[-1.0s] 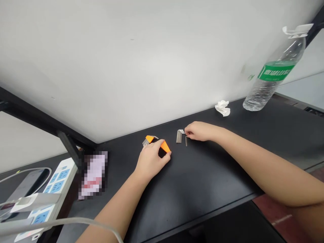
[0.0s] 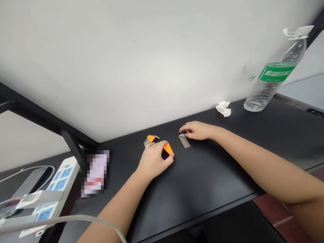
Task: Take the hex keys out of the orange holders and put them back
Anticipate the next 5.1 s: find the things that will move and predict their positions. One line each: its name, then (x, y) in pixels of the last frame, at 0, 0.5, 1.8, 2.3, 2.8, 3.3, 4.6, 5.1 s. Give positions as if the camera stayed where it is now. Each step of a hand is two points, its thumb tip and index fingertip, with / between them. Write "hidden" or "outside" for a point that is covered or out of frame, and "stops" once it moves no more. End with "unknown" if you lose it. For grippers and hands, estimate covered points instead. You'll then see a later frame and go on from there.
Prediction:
orange hex key holder: (169, 149) (168, 150) (164, 150) (168, 152) (162, 147) (164, 145) (166, 148) (165, 147)
largest silver hex key: (182, 141) (180, 140) (171, 138) (171, 141) (165, 142) (166, 138) hidden hidden
large silver hex key: (183, 142) (183, 142) (183, 142) (183, 141) (184, 141) (185, 133) (174, 139) (173, 139)
left hand: (172, 154)/(169, 144) (170, 157)/(169, 147) (166, 155)/(166, 146) (171, 159)/(171, 147) (164, 150)/(166, 141) (168, 151)/(166, 140) (171, 153)/(169, 143) (168, 150)/(169, 143)
right hand: (187, 135)/(179, 133) (183, 134)/(182, 135) (181, 134)/(175, 135) (177, 141)/(172, 145) (189, 133)/(187, 135) (191, 131)/(189, 129) (182, 136)/(178, 138) (179, 135)/(177, 136)

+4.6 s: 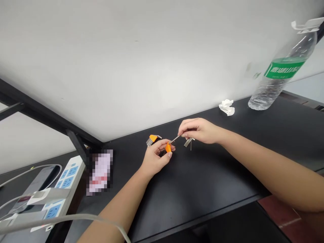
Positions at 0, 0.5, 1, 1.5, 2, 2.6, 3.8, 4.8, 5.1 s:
large silver hex key: (176, 138) (175, 138) (174, 140) (171, 144) (172, 141) (172, 139) hidden hidden hidden
medium silver hex key: (186, 142) (186, 142) (186, 142) (186, 142) (186, 142) (186, 142) (173, 139) (174, 141) (175, 143)
left hand: (173, 152)/(171, 142) (170, 150)/(171, 142) (173, 155)/(172, 144) (172, 151)/(173, 143) (178, 152)/(176, 143) (169, 145)/(175, 139) (172, 149)/(168, 138) (173, 151)/(170, 141) (175, 155)/(174, 143)
right hand: (184, 135)/(180, 137) (181, 135)/(179, 136) (178, 135)/(177, 136) (175, 144)/(170, 146) (176, 142)/(172, 145) (180, 136)/(175, 136) (181, 136)/(179, 139) (182, 136)/(179, 141) (183, 142)/(179, 148)

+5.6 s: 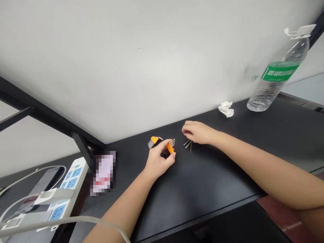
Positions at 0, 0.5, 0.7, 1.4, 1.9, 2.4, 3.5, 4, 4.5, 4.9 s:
medium silver hex key: (186, 142) (191, 139) (181, 139) (175, 145) (174, 146) hidden hidden hidden hidden hidden
small silver hex key: (188, 144) (188, 144) (188, 144) (188, 143) (188, 142) (180, 140) (177, 147) (175, 148) hidden hidden
right hand: (187, 135)/(186, 138) (197, 139)/(196, 137) (190, 137)/(187, 138) (181, 145)/(175, 146) (196, 140)/(194, 142) (190, 141)/(188, 141) (183, 143)/(178, 147) (177, 148)/(174, 151) (195, 136)/(194, 137) (197, 141)/(197, 141)

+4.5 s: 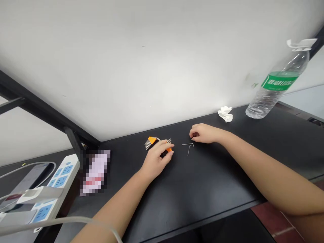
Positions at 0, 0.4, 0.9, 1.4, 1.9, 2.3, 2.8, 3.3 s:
thin silver hex key: (187, 144) (187, 142) (174, 148) (174, 150) hidden hidden hidden hidden
thinnest silver hex key: (189, 150) (189, 150) (189, 150) (189, 150) (189, 150) (186, 151) (175, 149) (175, 151)
right hand: (193, 139)/(192, 140) (195, 144)/(195, 144) (184, 147)/(181, 151) (181, 149)/(176, 154) (193, 144)/(188, 145) (195, 151)/(193, 152) (183, 147)/(178, 151) (184, 147)/(176, 154)

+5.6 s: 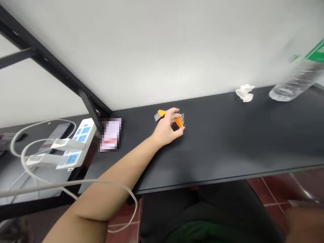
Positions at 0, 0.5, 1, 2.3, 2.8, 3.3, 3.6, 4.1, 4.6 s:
orange hex key holder: (179, 122) (180, 128) (183, 120) (195, 101) stops
orange hex key holder: (161, 113) (161, 113) (160, 114) (178, 121) (179, 121) (179, 121) (180, 116) (178, 117) (177, 118)
bunch of silver hex keys: (157, 117) (157, 117) (158, 118) (175, 126) (175, 126) (175, 125) (183, 114) stops
left hand: (183, 129)/(179, 112) (182, 134)/(186, 114) (163, 117)/(158, 111) unknown

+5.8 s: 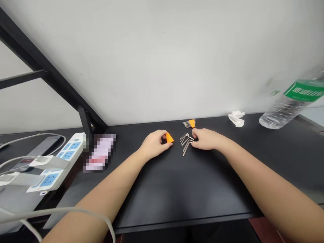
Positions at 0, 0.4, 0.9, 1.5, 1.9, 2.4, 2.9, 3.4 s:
right hand: (194, 143)/(196, 140) (194, 143)/(196, 142) (190, 140)/(184, 131) (190, 139)/(189, 137) (188, 139)/(184, 133) (188, 140)/(184, 131) (188, 140)/(184, 135) (187, 139)/(184, 127)

